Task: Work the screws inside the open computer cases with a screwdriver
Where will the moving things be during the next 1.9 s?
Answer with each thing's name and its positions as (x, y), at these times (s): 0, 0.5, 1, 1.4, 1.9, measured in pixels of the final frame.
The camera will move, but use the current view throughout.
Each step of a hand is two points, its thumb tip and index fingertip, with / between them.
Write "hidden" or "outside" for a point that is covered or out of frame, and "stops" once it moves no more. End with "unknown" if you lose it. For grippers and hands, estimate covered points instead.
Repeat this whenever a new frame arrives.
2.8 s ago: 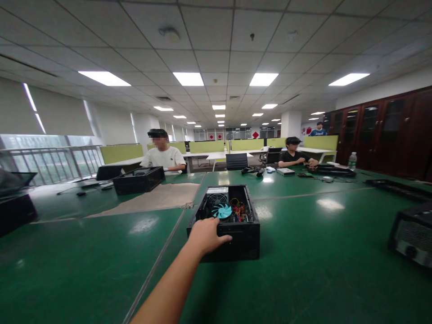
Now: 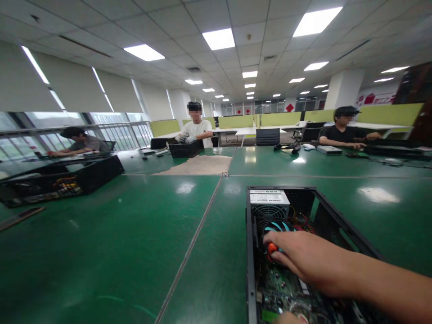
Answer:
open black computer case with turquoise fan: (304, 261) (304, 261) (295, 235) (271, 179) (271, 179)
orange and black screwdriver: (272, 248) (278, 258) (283, 266) (287, 271) (288, 268)

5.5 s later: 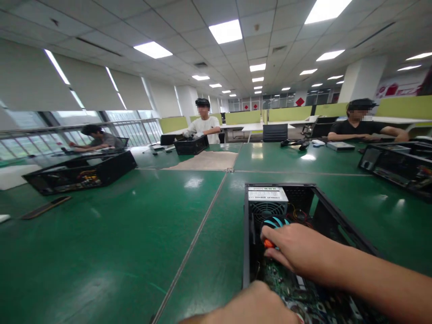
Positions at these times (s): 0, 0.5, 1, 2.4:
open black computer case with turquoise fan: (300, 259) (299, 248) (284, 207) (271, 174)
orange and black screwdriver: (268, 243) hidden hidden (283, 251)

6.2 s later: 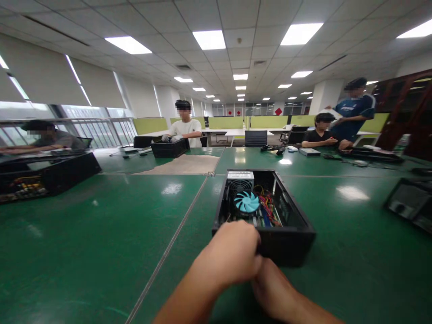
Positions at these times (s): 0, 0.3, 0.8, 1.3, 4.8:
orange and black screwdriver: hidden (256, 264) (258, 262) (262, 274) (241, 253)
right hand: (248, 283)/(239, 267) (263, 274)/(249, 253) (264, 275)/(251, 262) (268, 288)/(258, 271) (238, 265)/(242, 254)

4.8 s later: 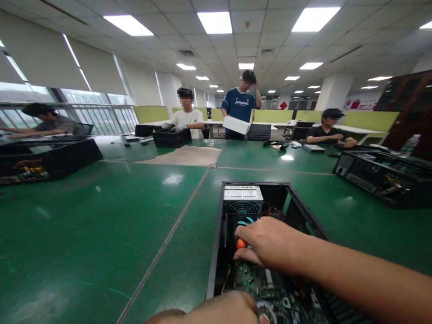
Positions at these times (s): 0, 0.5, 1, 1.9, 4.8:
open black computer case with turquoise fan: hidden hidden (256, 202) (248, 179) (295, 252)
orange and black screwdriver: (241, 244) (247, 247) (253, 250) (259, 254) (294, 224)
right hand: (237, 255)/(242, 245) (255, 275)/(246, 250) (250, 259)/(238, 250) (256, 256)/(252, 239) (303, 225)/(285, 222)

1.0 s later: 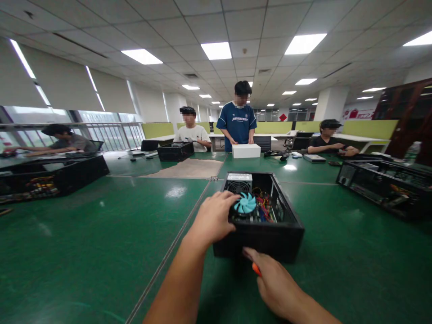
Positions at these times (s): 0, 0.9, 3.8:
open black computer case with turquoise fan: (258, 216) (250, 192) (300, 271)
orange and black screwdriver: (256, 268) (263, 274) (294, 239)
left hand: (241, 229)/(245, 208) (267, 249)/(264, 244) outside
right hand: (253, 278)/(240, 269) (260, 275)/(256, 256) (303, 240)/(285, 237)

